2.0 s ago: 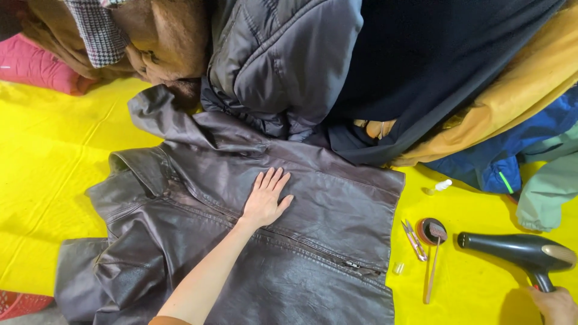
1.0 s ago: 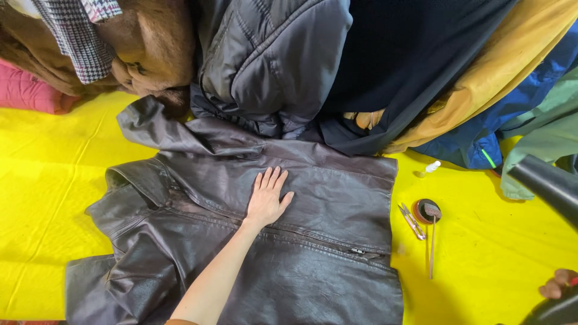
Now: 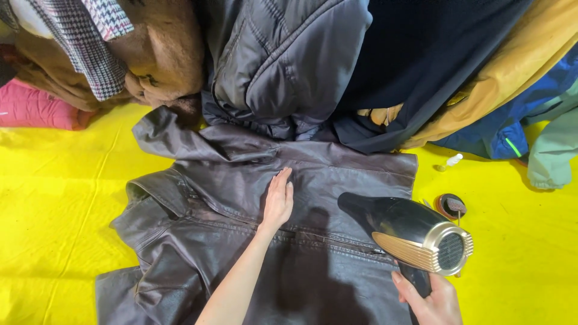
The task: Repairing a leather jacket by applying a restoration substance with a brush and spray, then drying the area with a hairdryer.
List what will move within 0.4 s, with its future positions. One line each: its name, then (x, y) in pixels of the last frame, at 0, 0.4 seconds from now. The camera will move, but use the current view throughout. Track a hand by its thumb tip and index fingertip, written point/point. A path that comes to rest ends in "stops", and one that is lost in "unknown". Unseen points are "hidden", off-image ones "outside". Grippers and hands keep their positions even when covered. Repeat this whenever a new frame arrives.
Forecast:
black and gold hair dryer: (411, 229) (396, 221)
right hand: (396, 276)/(397, 270) (383, 265)/(388, 264)

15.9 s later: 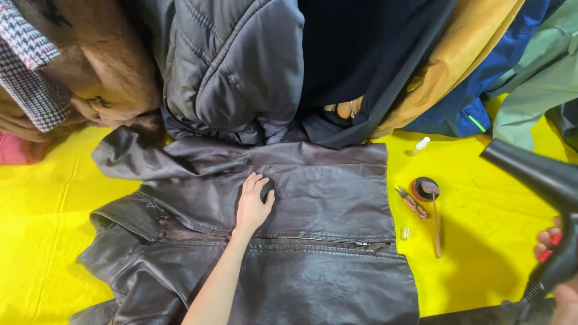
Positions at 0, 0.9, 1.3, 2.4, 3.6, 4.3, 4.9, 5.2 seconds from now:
black and gold hair dryer: (555, 181) (510, 200) (510, 201) (502, 204) stops
left hand: (271, 192)/(268, 181) (270, 192)/(267, 181) (270, 192)/(267, 181) (262, 195)/(266, 183) (264, 193)/(266, 182) (284, 195)/(279, 175) (278, 195)/(268, 175) (300, 197)/(293, 177)
right hand: (575, 231)/(548, 220) (525, 223)/(504, 216) (524, 223)/(499, 220) (289, 202)/(300, 177) (276, 193)/(292, 173) (293, 197)/(307, 175) (304, 193)/(312, 174) (307, 193)/(313, 173)

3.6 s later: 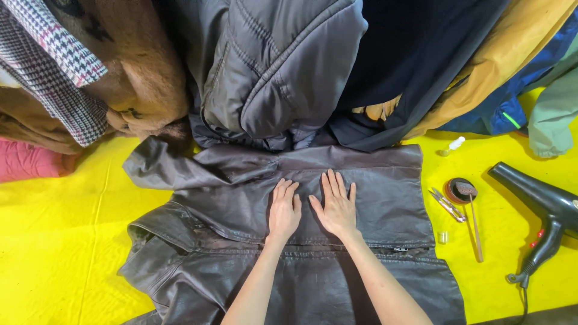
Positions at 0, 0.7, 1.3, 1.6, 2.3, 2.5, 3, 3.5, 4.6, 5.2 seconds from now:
left hand: (296, 198)/(297, 186) (315, 199)/(309, 179) (310, 199)/(299, 179) (332, 201)/(323, 181) (293, 188)/(295, 175) (291, 188)/(294, 175) (294, 188)/(297, 176) (294, 188)/(297, 177) (322, 197)/(315, 177) (319, 197)/(312, 176)
right hand: (309, 197)/(323, 176) (325, 201)/(338, 179) (336, 196)/(343, 177) (339, 196)/(344, 176) (312, 193)/(319, 173) (303, 207)/(306, 183) (318, 198)/(327, 177) (314, 199)/(322, 177) (326, 196)/(332, 176) (317, 194)/(325, 176)

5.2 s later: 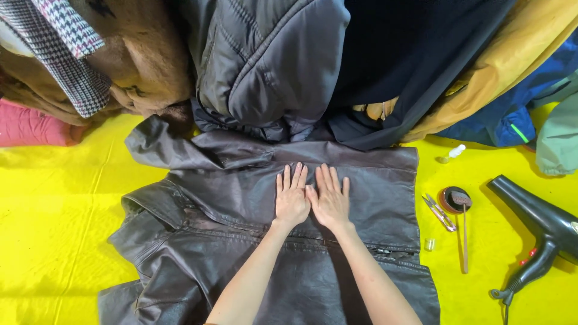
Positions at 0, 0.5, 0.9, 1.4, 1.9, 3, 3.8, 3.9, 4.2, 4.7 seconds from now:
small spray bottle with white nozzle: (452, 154) (452, 154) (452, 154) (452, 154) (452, 154) (352, 193) (367, 210) (342, 211) (316, 201) (354, 201)
left hand: (310, 191)/(305, 170) (310, 189)/(305, 170) (280, 190)/(278, 171) (312, 195)/(302, 174) (312, 195)/(302, 174) (312, 196)/(301, 175) (301, 190)/(297, 171) (291, 187)/(290, 170) (276, 185)/(278, 170) (275, 184)/(278, 170)
right hand: (308, 188)/(318, 171) (327, 188)/(338, 170) (326, 189)/(338, 172) (329, 191)/(338, 172) (440, 162)/(477, 153) (349, 197)/(360, 182) (357, 212)/(374, 195) (332, 217)/(345, 196) (304, 209)/(311, 184) (342, 208)/(350, 186)

